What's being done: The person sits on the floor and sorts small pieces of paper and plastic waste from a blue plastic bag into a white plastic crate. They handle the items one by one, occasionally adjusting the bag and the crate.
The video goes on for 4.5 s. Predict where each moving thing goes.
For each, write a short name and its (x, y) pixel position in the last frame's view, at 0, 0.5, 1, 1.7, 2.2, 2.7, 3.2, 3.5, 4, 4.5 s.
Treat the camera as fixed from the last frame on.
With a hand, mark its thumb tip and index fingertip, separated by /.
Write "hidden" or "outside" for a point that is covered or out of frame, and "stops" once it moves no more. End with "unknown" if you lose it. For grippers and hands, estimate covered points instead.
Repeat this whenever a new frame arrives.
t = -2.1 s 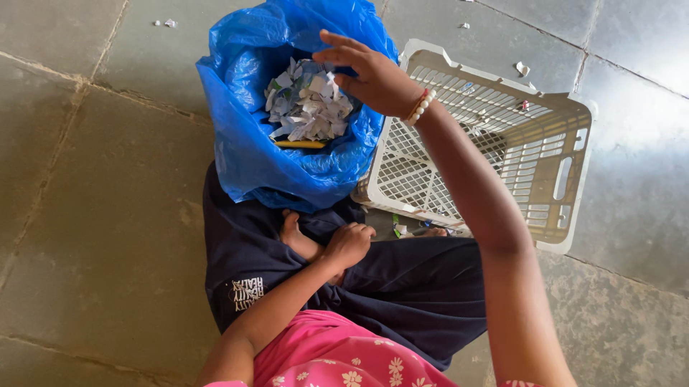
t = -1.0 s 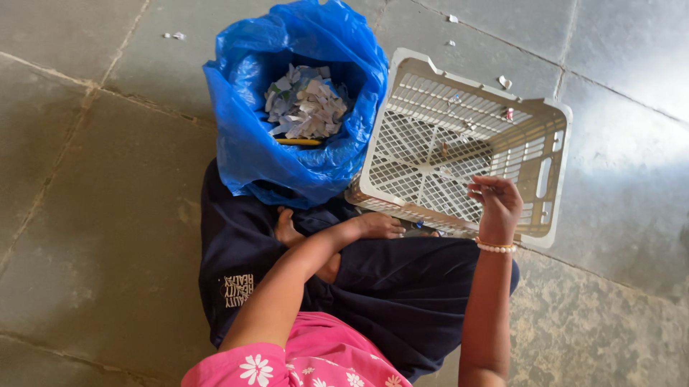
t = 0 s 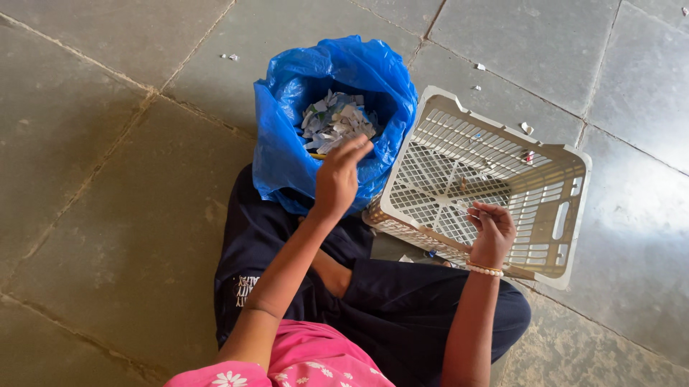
blue plastic bag: (334, 120) (334, 120) (334, 120) (334, 124) (329, 104) (329, 109) (334, 104) (338, 108) (351, 105) (358, 107)
small green and white scrap: (350, 138) (337, 145) (325, 152) (325, 152) hidden hidden hidden hidden hidden hidden
left hand: (356, 157)/(368, 142) (352, 151)/(357, 132) (325, 168)/(308, 149) (289, 157)/(280, 157) (348, 179)/(324, 138) (285, 138)/(289, 131) (331, 140)/(335, 130) (311, 155)/(310, 125) (314, 118)/(292, 77) (349, 112)/(349, 99)
right hand: (483, 211)/(485, 206) (468, 208)/(463, 203) (443, 201)/(441, 191) (353, 191)/(341, 166) (341, 141)/(326, 130) (362, 157)/(402, 94) (331, 166)/(319, 136) (349, 154)/(345, 135) (392, 130)/(386, 122) (368, 119)/(378, 74)

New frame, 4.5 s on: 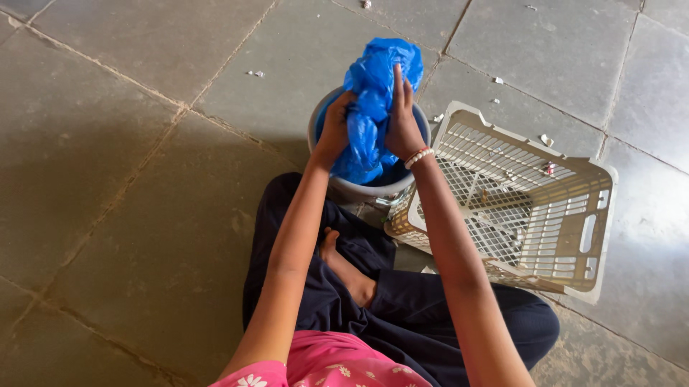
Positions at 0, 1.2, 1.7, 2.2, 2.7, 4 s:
blue plastic bag: (375, 108) (483, 192) (510, 179) (564, 186) (539, 185) (542, 172)
left hand: (366, 114)/(366, 101) (449, 172)/(445, 161) (500, 159)/(500, 130) (486, 194)/(490, 163) (477, 163)/(500, 151) (526, 114)/(533, 74)
right hand: (385, 120)/(395, 76) (511, 213)/(545, 182) (592, 180)/(592, 162) (646, 176)/(663, 148) (640, 189)/(653, 160) (667, 163)/(687, 153)

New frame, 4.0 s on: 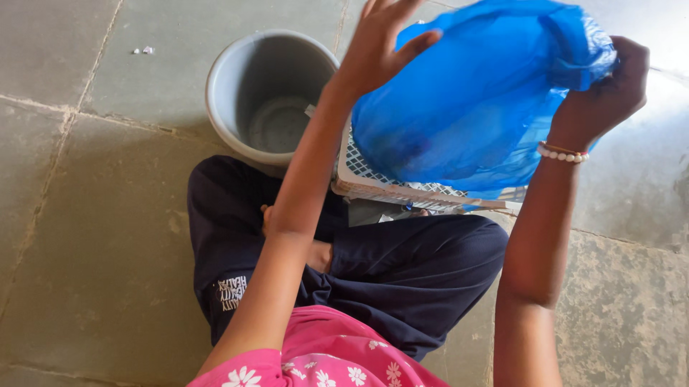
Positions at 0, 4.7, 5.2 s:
blue plastic bag: (474, 99) (494, 100) (520, 82)
left hand: (439, 40)/outside outside/(330, 5) unknown
right hand: (591, 60)/(607, 45) (586, 123)/(590, 130) (666, 120)/(675, 116)

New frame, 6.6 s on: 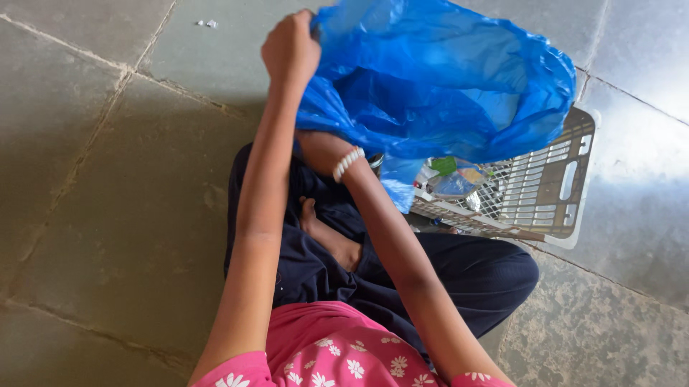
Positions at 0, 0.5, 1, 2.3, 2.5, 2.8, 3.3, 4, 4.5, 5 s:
blue plastic bag: (431, 86) (425, 77) (397, 79) (294, 81) (309, 91) (319, 99) (315, 107) (334, 119) (310, 97) (298, 104)
right hand: (291, 166)/(282, 139) (327, 121)/(328, 96) (322, 155)/(313, 128) (357, 52)/(349, 42) (383, 92)/(375, 81) (347, 138)/(374, 115) (280, 211)/(277, 204) (344, 251)/(318, 220) (395, 252)/(384, 224) (411, 226)/(402, 209)

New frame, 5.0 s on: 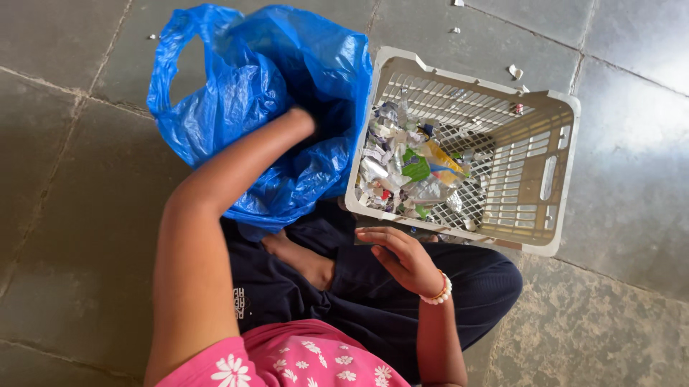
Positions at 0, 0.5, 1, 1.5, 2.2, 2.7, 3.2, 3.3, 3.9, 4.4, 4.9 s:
blue plastic bag: (264, 113) (277, 108) (272, 102) (285, 99) (267, 112) (254, 113) (264, 102) (260, 105) (278, 103) (276, 96) (272, 113)
white plastic crate: (463, 152) (463, 152) (463, 152) (463, 152) (463, 152) (463, 152) (457, 147) (448, 152) (458, 155) stops
handful of paper and clear plastic scraps: hidden hidden hidden hidden hidden hidden hidden hidden (388, 158) (417, 143) (421, 146)
left hand: (342, 114)/(342, 105) (306, 120)/(300, 117) (276, 18)/(272, 4) (262, 17)/(261, 7) (333, 105)/(339, 94) (295, 108)/(300, 102) (321, 162)/(312, 146) (317, 159)/(313, 146) (311, 171)/(310, 153) (306, 163)/(307, 147) (358, 156)/(327, 108)
right hand: (371, 252)/(359, 235) (281, 203)/(279, 167) (236, 189)/(235, 183) (256, 215)/(243, 212) (328, 298)/(305, 299) (378, 257)/(369, 248) (382, 220)/(387, 207) (379, 220)/(383, 208) (377, 176)/(371, 144) (416, 146)/(410, 133) (430, 148)/(431, 136)

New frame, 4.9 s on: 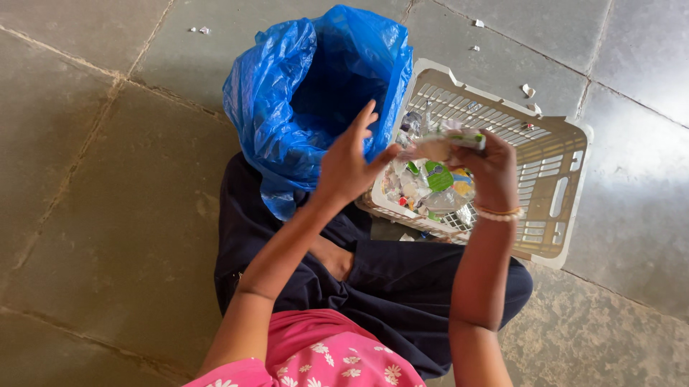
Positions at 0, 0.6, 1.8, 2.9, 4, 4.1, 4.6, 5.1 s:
green and clear plastic wrapper: (438, 177) (438, 177) (438, 177) (431, 182) (466, 191) (469, 192) (401, 109) (333, 121)
handful of paper and clear plastic scraps: (447, 144) (333, 110) (333, 110) (333, 110) (333, 110) (333, 110) (333, 110) hidden
left hand: (396, 144)/(368, 102) (315, 80)/(307, 63) (343, 192)/(342, 195) (377, 272)/(396, 263) (487, 191)/(482, 155) (480, 180)/(481, 161) (399, 95)/(395, 75) (413, 172)/(417, 149)
right hand: (454, 147)/(455, 136) (371, 97)/(365, 59) (473, 190)/(469, 182) (409, 185)/(408, 136) (491, 189)/(498, 172) (495, 183)/(504, 169) (502, 179)/(503, 169) (481, 183)/(483, 167)

